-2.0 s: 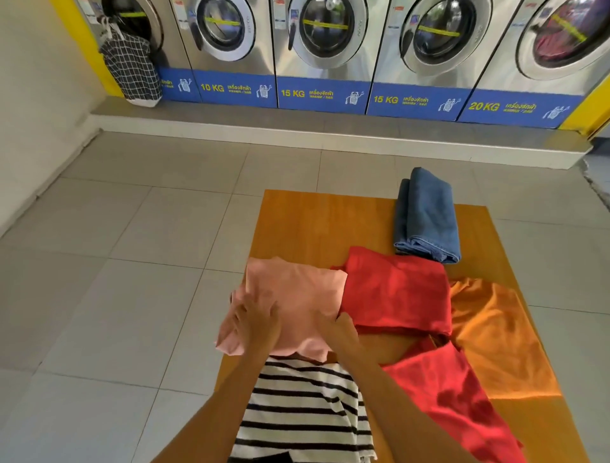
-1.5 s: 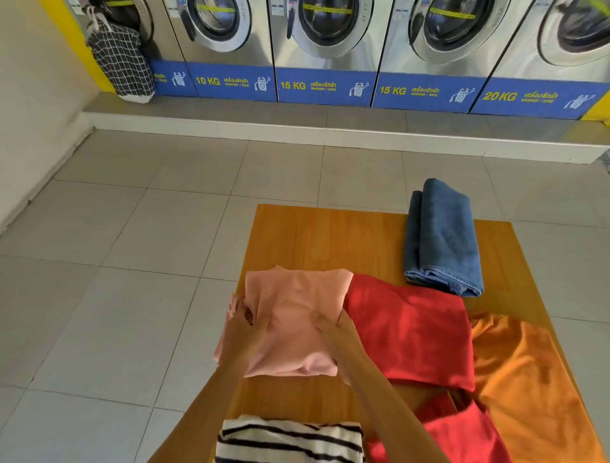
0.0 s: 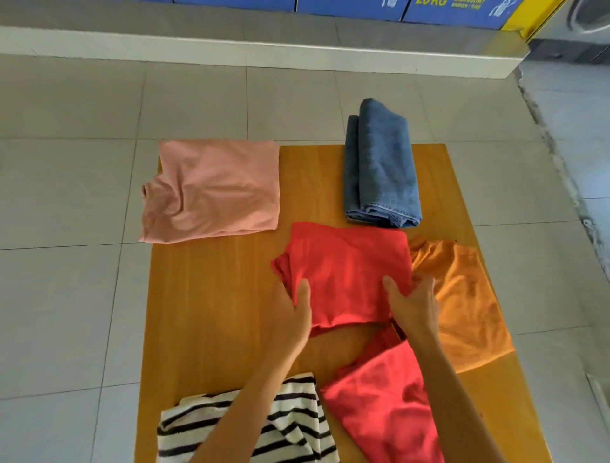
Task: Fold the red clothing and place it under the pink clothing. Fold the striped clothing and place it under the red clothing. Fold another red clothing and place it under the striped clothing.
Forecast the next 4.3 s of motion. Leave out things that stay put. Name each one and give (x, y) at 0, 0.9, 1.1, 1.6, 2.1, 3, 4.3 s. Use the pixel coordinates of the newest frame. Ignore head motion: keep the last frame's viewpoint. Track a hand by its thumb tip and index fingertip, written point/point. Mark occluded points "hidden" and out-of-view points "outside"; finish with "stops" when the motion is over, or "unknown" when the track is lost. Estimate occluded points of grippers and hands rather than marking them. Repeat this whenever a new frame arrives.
folded red garment: (348, 274) (220, 280) (217, 276) stops
black and white striped garment: (267, 428) (267, 428) (267, 428) (237, 437) (225, 383) (209, 384) (209, 384)
folded red garment: (386, 401) (386, 401) (386, 401) (386, 401) (386, 401) (381, 426) (229, 458)
left hand: (305, 278)/(297, 278) (166, 329)/(147, 316) (164, 392)/(153, 383) (183, 434)/(177, 420) (161, 380)/(143, 378) (389, 422)/(372, 402) outside
right hand: (385, 278)/(406, 283) (270, 299)/(285, 288) (309, 349)/(311, 342) (270, 415)/(292, 421) (270, 359)/(277, 347) (429, 448)/(428, 443) outside/(276, 457)

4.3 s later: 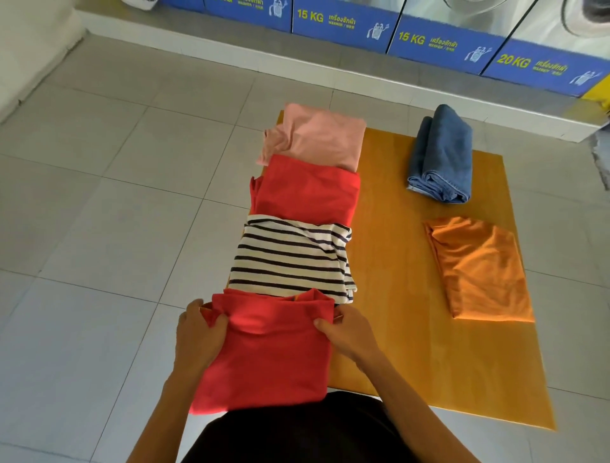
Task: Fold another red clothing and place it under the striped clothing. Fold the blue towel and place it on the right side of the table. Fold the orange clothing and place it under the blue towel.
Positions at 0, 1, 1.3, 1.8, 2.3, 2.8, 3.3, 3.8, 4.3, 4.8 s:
folded red garment: (267, 350) (272, 319) stops
folded blue denim cloth: (441, 156) (441, 156) (441, 156) (428, 146) (421, 138) (414, 141) stops
folded orange garment: (481, 269) (481, 269) (481, 269) (481, 269) (481, 269) (481, 269) (486, 265) (443, 247) (433, 240) (411, 191)
left hand: (224, 314)/(208, 304) (391, 225)/(389, 217) (420, 198)/(412, 190) (408, 151)/(400, 154) (396, 126)/(390, 121) (400, 144)/(382, 126) (467, 236)/(431, 224) (403, 227)/(372, 221) (402, 214)/(394, 223) (382, 178)/(379, 182)
right hand: (316, 319)/(323, 316) (447, 216)/(446, 215) (468, 181)/(473, 181) (464, 144)/(468, 140) (448, 147)/(452, 149) (468, 166)/(470, 164) (509, 267)/(522, 277) (460, 217)/(461, 208) (457, 231)/(457, 240) (440, 204)/(440, 205)

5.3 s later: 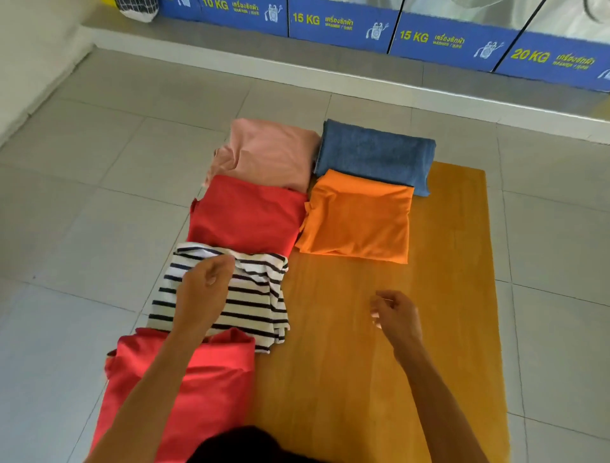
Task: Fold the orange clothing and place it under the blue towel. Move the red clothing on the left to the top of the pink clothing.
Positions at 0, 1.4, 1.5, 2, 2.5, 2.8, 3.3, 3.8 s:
folded red garment: (248, 218) (248, 218) (248, 218) (235, 213) (208, 143) (232, 105) (238, 115) (195, 91)
left hand: (234, 262)/(235, 261) (162, 245)/(164, 231) (171, 226)/(167, 212) (215, 200)/(208, 218) (196, 137)/(207, 154) (214, 99)/(222, 118) (224, 127)/(227, 140) (199, 158)/(200, 153)
right hand: (375, 299)/(374, 295) (274, 247)/(270, 248) (277, 238)/(272, 245) (258, 214)/(274, 227) (265, 159)/(273, 157) (287, 113)/(298, 121) (298, 141)/(312, 138) (288, 167)/(296, 159)

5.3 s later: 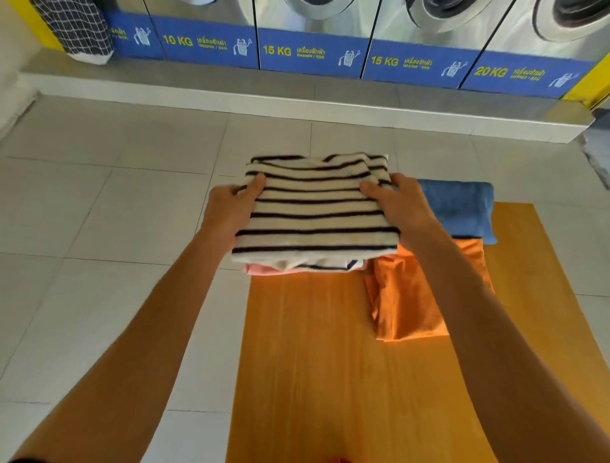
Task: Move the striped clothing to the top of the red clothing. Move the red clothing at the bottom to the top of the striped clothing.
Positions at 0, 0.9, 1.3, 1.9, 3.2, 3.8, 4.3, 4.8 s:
folded red garment: outside outside outside outside outside (314, 292) (309, 199) (311, 202)
left hand: (265, 176)/(262, 193) (269, 198)/(262, 188) (247, 252)/(239, 242) (234, 450)/(233, 440) (221, 445)/(229, 435) (240, 238)/(257, 260) (264, 175)/(253, 183) (256, 181)/(244, 172)
right hand: (360, 184)/(367, 180) (352, 198)/(362, 191) (373, 226)/(384, 217) (366, 459)/(365, 451) (360, 452)/(353, 452) (379, 238)/(365, 268) (349, 190)/(349, 201) (358, 192)/(359, 206)

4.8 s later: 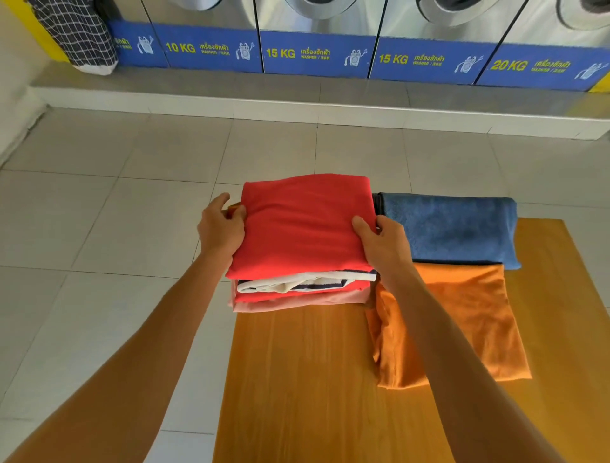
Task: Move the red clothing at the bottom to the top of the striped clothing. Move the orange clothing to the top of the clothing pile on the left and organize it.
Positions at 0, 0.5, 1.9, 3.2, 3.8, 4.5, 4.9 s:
folded red garment: (304, 226) (318, 275) stops
folded orange garment: (456, 323) (456, 323) (351, 452) (329, 427) (297, 228) (302, 224) (302, 224)
left hand: (240, 205)/(228, 194) (216, 250)/(223, 246) (298, 418)/(285, 412) (257, 404)/(263, 368) (239, 229)/(237, 234) (227, 214)/(222, 214) (301, 227)/(286, 193)
right hand: (356, 216)/(357, 232) (450, 260)/(448, 260) (399, 439)/(416, 437) (408, 410)/(393, 386) (350, 222)/(352, 225) (383, 216)/(381, 205) (308, 227)/(314, 193)

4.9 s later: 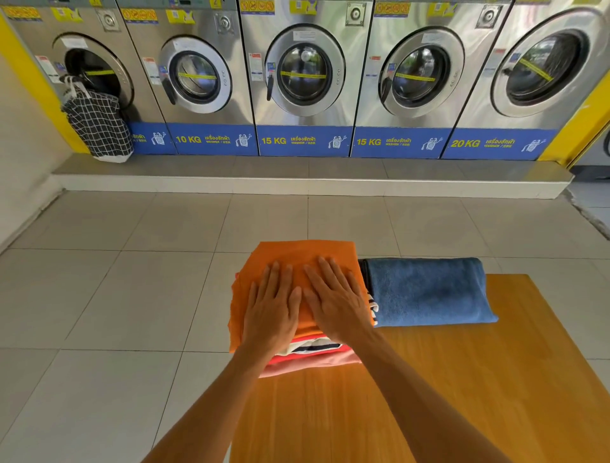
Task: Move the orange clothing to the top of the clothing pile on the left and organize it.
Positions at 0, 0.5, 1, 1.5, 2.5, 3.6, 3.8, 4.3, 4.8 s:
left hand: (300, 293)/(285, 264) (272, 292)/(251, 270) (337, 258)/(332, 233) (332, 261)/(323, 240) (338, 268)/(324, 244) (262, 261)/(253, 252) (235, 251)/(238, 273) (244, 256)/(242, 265) (231, 331)/(235, 344)
right hand: (305, 293)/(309, 263) (289, 276)/(295, 251) (358, 292)/(373, 310) (366, 305)/(368, 324) (345, 238)/(354, 256) (330, 275)/(336, 255) (307, 265)/(314, 242) (269, 277)/(279, 255) (271, 277)/(280, 255)

